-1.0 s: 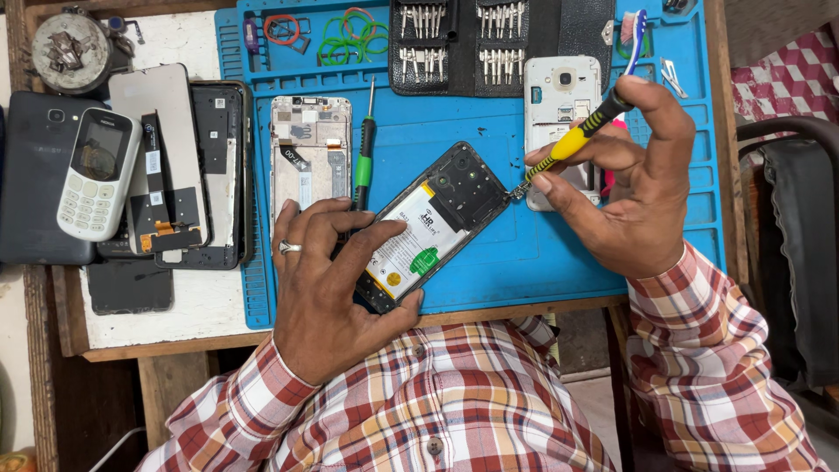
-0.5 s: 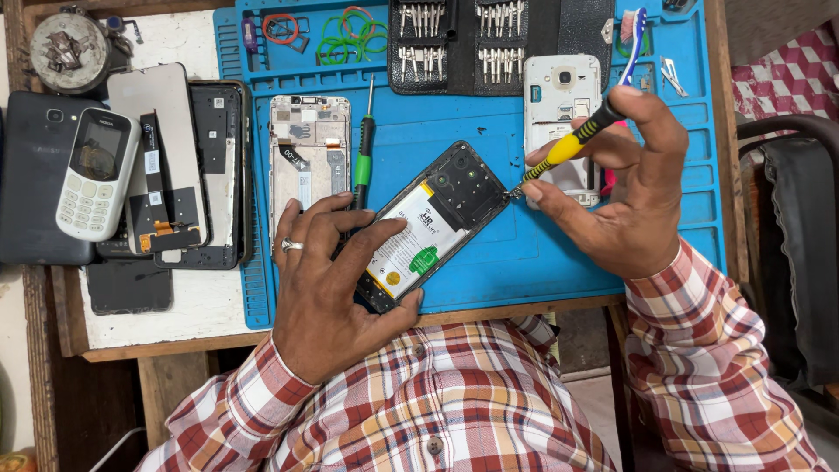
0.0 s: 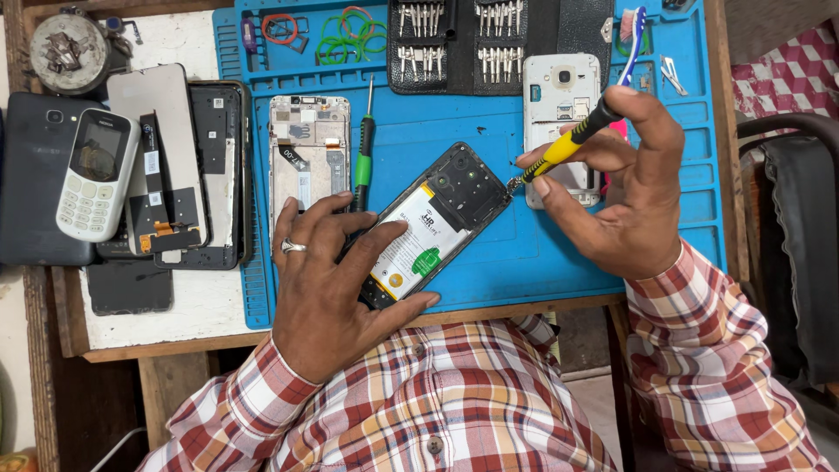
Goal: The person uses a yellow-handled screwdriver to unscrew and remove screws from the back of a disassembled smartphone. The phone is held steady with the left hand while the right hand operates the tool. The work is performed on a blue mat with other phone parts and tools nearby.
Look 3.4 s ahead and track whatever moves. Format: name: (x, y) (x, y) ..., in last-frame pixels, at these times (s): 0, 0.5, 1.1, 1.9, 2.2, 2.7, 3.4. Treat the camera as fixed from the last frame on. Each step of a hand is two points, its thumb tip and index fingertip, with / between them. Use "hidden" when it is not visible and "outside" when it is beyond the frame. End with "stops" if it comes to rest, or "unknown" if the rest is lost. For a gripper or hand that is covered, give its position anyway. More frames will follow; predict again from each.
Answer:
yellow and black screwdriver: (565, 147) (556, 153) (559, 148) (578, 136) (569, 140) (562, 142) (553, 152)
opened black smartphone with white battery: (430, 226) (427, 234) (427, 234) (438, 242) stops
left hand: (437, 308)/(399, 232) (438, 312)/(402, 233) (438, 311)/(403, 236) (436, 323)/(408, 241) (434, 322)/(410, 240) (435, 324)/(410, 244) (436, 325)/(408, 249)
right hand: (541, 177)/(610, 91) (532, 183)/(600, 100) (529, 181)/(601, 89) (540, 171)/(640, 82) (535, 174)/(629, 89) (532, 177)/(623, 90) (527, 185)/(599, 95)

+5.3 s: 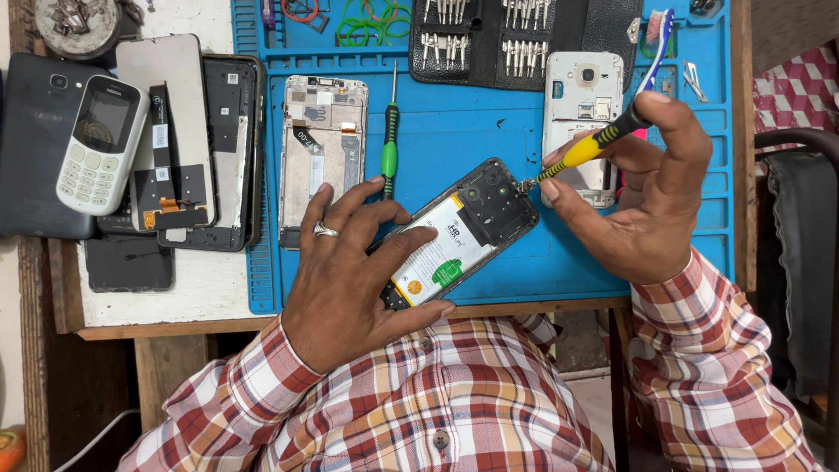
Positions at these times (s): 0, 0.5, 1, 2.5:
left hand: (450, 317)/(425, 241) (452, 315)/(429, 235) (454, 313)/(423, 207) (452, 303)/(422, 217)

